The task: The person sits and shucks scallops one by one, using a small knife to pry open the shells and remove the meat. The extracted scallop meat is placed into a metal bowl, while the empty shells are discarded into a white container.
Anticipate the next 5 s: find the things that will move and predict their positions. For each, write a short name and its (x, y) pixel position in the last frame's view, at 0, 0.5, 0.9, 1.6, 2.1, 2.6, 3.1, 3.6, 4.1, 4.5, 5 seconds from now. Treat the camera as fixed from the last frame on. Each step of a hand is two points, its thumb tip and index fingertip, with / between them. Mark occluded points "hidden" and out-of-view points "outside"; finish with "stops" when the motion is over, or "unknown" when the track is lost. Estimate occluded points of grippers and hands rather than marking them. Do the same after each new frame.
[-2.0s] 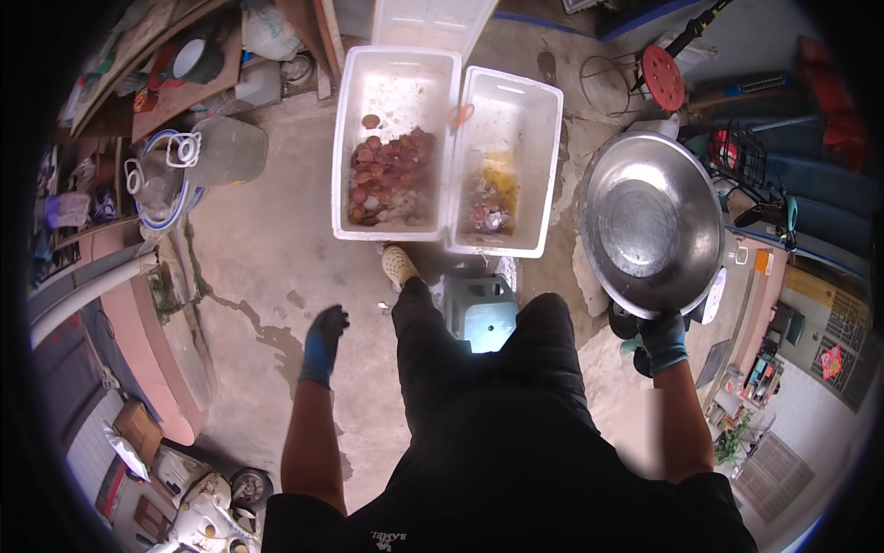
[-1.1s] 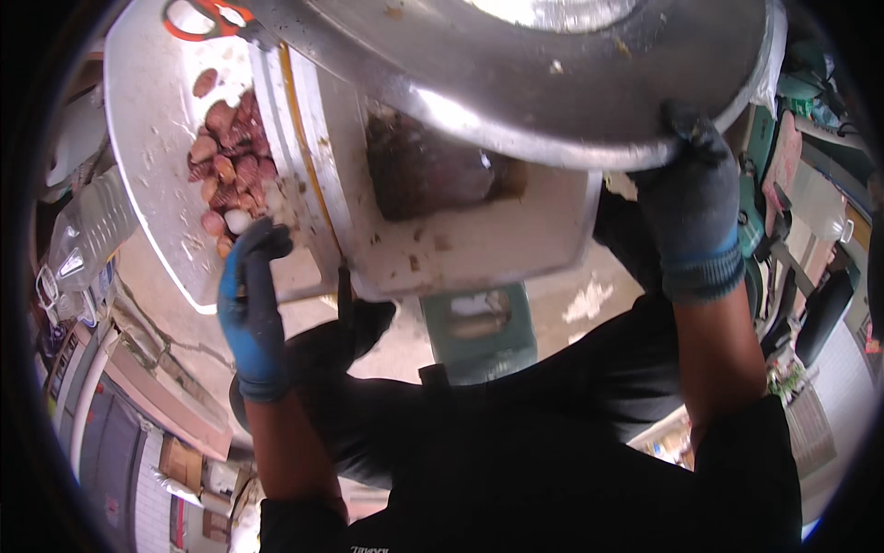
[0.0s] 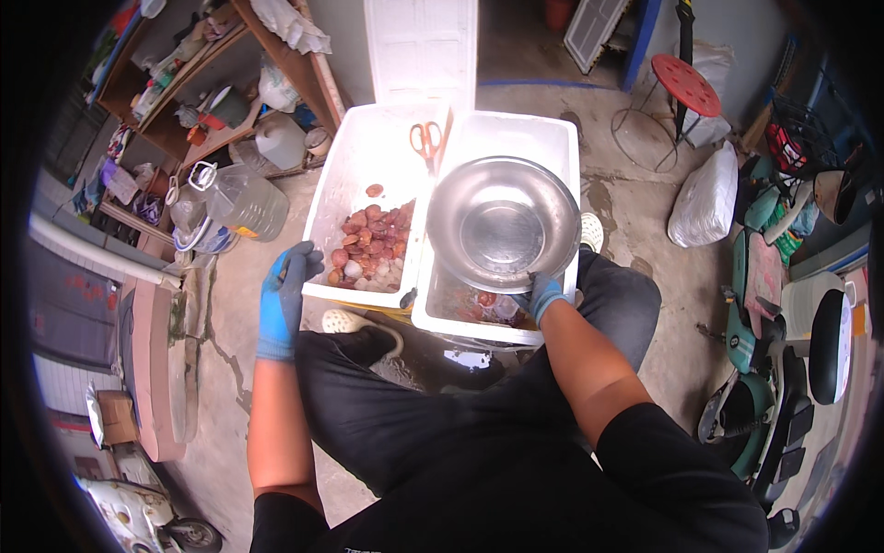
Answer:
round metal bowl: (503, 224) (505, 226) (515, 196) (511, 186) stops
small shucking knife: (409, 297) hidden hidden hidden hidden (374, 209) (370, 209) (365, 208) (361, 208) hidden hidden
left hand: (298, 255)/(309, 246) (432, 293)/(421, 287) (425, 290)/(429, 288) (434, 297)/(433, 295) (343, 249)/(342, 245) (371, 228)/(375, 212) (385, 270)/(393, 263) (318, 245)/(328, 229) (358, 220)/(356, 215) (401, 203)/(395, 197) (412, 245)/(412, 245)
right hand: (531, 269)/(523, 272) (549, 269)/(538, 277) (555, 260)/(549, 255) (479, 311)/(484, 314) (471, 258)/(466, 246) (466, 278)/(467, 263) (469, 292)/(467, 276) (457, 280)/(459, 270) (478, 295)/(473, 275) (471, 272)/(469, 259) (478, 290)/(476, 274)

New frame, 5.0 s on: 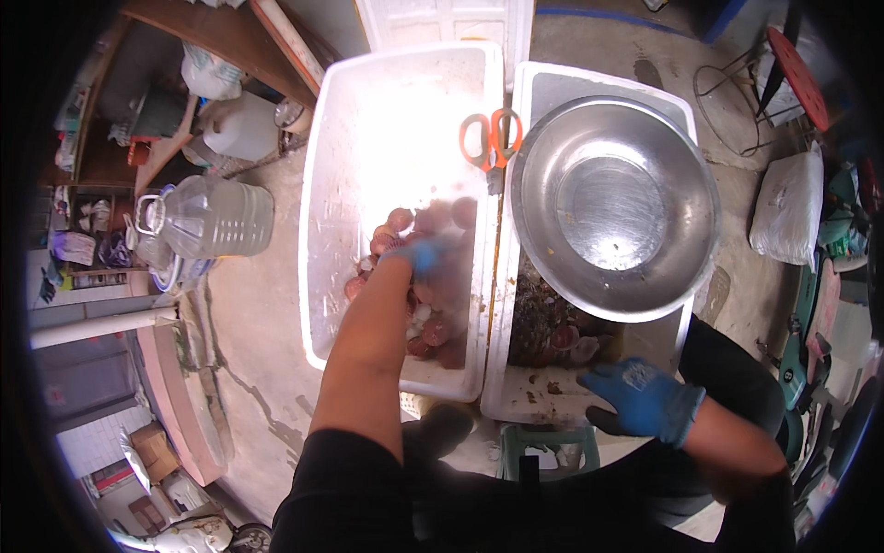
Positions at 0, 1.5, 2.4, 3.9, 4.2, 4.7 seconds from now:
small shucking knife: hidden (611, 375) (570, 395) (569, 386) (569, 376) (568, 359)
reddish scallop: hidden (641, 344) (614, 406) (610, 371) (601, 391) (594, 403)
scallop half shell with meat: hidden hidden hidden (602, 332) (590, 364) (579, 381)
left hand: (456, 269)/(454, 262) (577, 412)/(607, 367) (569, 410)/(566, 390) (558, 398)/(561, 380) (551, 396)/(556, 371) (546, 386)/(549, 364)
right hand: (584, 413)/(577, 376) (673, 289)/(605, 329) (646, 351)/(579, 360) (611, 327)/(583, 314) (606, 347)/(575, 322) (583, 368)/(561, 349)

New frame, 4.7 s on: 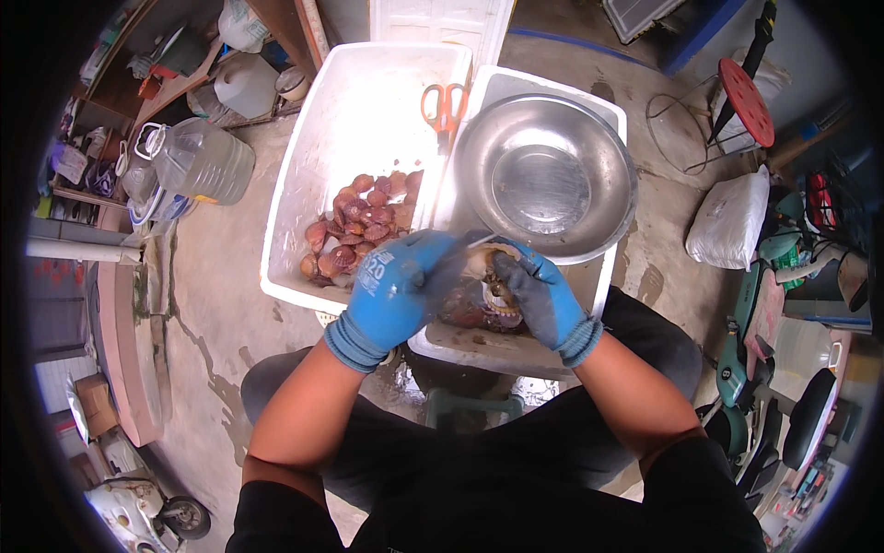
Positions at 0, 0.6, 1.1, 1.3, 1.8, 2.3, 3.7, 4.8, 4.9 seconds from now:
small shucking knife: (477, 242) (490, 249) (499, 255) (482, 287) (476, 295) (475, 279) hidden (489, 274) (490, 274)
reddish scallop: (499, 283) (504, 322) (511, 283) (503, 290) (505, 296) (493, 318) (533, 164) stops
scallop half shell with meat: (483, 257) (471, 238) (505, 173) (518, 148) stops
left hand: (458, 266)/(461, 242) (437, 238)/(435, 235) (482, 281)/(480, 286) (475, 298)/(472, 290) (459, 294)/(453, 286) (464, 294)/(462, 286) (388, 268)/(393, 252) (471, 297)/(473, 283) (472, 300)/(476, 286)
right hand: (493, 266)/(475, 248) (489, 296)/(467, 296) (520, 245)/(495, 248) (517, 251)/(492, 247) (518, 246)/(485, 261) (484, 289)/(472, 281) (507, 249)/(513, 207) (553, 218)/(502, 232) (555, 218)/(501, 231)

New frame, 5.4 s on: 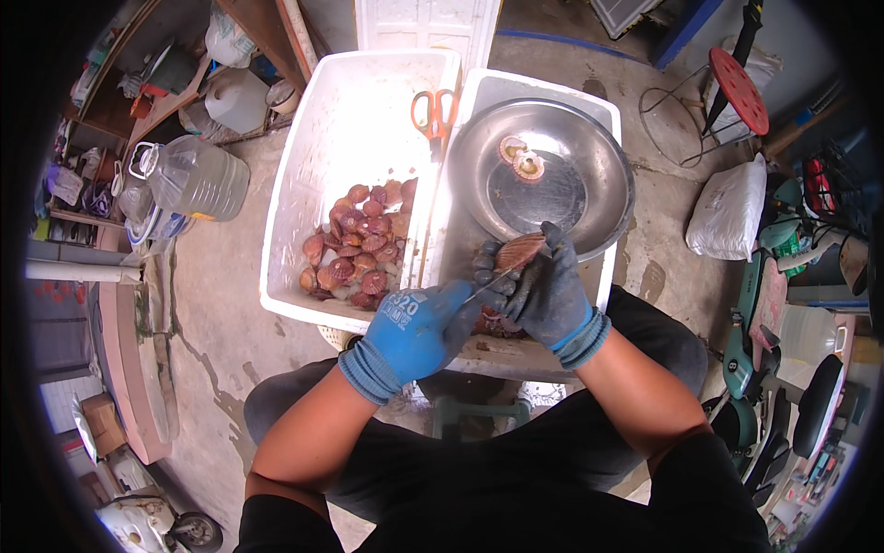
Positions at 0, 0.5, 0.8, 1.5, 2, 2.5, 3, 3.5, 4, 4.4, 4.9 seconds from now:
small shucking knife: (483, 288) (473, 294) (470, 307) (457, 273) (447, 245) (451, 270) (454, 291) (461, 291) (467, 291) (475, 300) (467, 295)
reddish scallop: (519, 252) (503, 263) (495, 283) (474, 309) (474, 304) (487, 294) (495, 286) (489, 296) (496, 283) (490, 285) (495, 296)
scallop half shell with meat: hidden hidden hidden hidden (464, 264) (468, 257) (476, 253) (449, 218) (551, 151) stops
left hand: (467, 309)/(472, 299) (462, 314)/(461, 299) (469, 318)/(467, 302) (446, 276)/(444, 250) (429, 266)/(427, 250) (455, 308)/(449, 299) (443, 318)/(431, 312) (431, 220)/(429, 223) (467, 306)/(459, 308) (466, 315)/(459, 312) (455, 312)/(450, 303)
right hand: (548, 220)/(489, 243) (531, 237)/(496, 242) (519, 249)/(478, 260) (489, 285)/(458, 258) (495, 304)/(466, 250) (489, 263)/(469, 258) (503, 251)/(482, 248) (506, 246)/(473, 255) (505, 255)/(482, 251) (503, 256)/(476, 258) (504, 262)/(478, 265)

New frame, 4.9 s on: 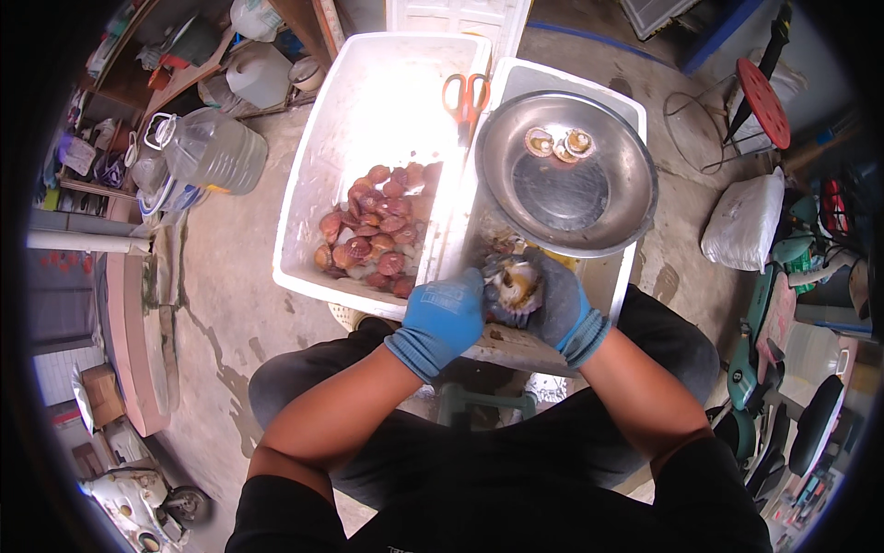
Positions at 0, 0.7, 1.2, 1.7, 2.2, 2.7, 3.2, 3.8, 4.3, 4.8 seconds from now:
small shucking knife: (488, 282) hidden hidden (480, 246) (494, 237) (518, 268) (515, 271) (520, 264) (524, 264) (516, 255)
reddish scallop: (515, 285) (549, 194) (549, 166) stops
reddish scallop: hidden hidden hidden (488, 275) (509, 280) (537, 273) (535, 258) (539, 259) (535, 255) (530, 279)
left hand: (474, 298)/(469, 289) (373, 263)/(370, 255) (386, 259)/(387, 257) (479, 280)/(482, 254) (496, 268)/(501, 234) (478, 302)/(514, 248) (502, 303)/(514, 240) (495, 307)/(505, 245) (524, 301)/(522, 242) (473, 296)/(482, 261)
right hand: (528, 250)/(501, 251) (578, 205)/(577, 185) (525, 243)/(513, 222) (504, 251)/(474, 259) (526, 245)/(492, 239) (560, 229)/(515, 242) (564, 234)/(521, 233) (556, 234)/(530, 222) (556, 232)/(536, 207) (540, 249)/(523, 242)

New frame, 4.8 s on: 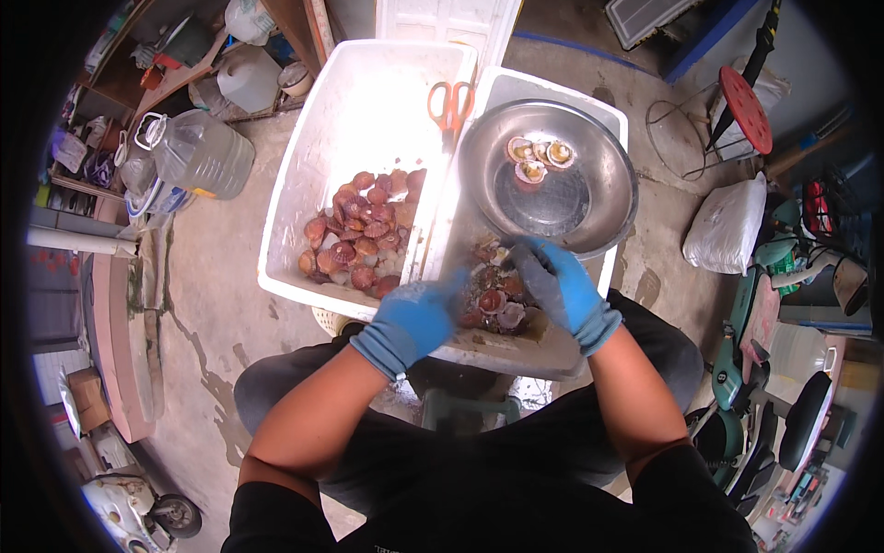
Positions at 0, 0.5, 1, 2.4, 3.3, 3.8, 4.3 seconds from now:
small shucking knife: (497, 258) (488, 249) (457, 226) (520, 288) (522, 295) (513, 281) (519, 282)
reddish scallop: (511, 281) (506, 306) (522, 254) (540, 263) (537, 269) (534, 258) (538, 261)
left hand: (455, 299)/(464, 265) (482, 289)/(489, 270) (458, 263)/(460, 248) (485, 324)/(514, 270) (482, 329)/(519, 283) (485, 315)/(511, 265) (482, 317)/(512, 269)
right hand: (521, 252)/(504, 246) (515, 258)/(473, 271) (556, 218)/(508, 219) (552, 232)/(517, 236) (548, 231)/(511, 244) (556, 224)/(514, 236) (552, 231)/(516, 238)

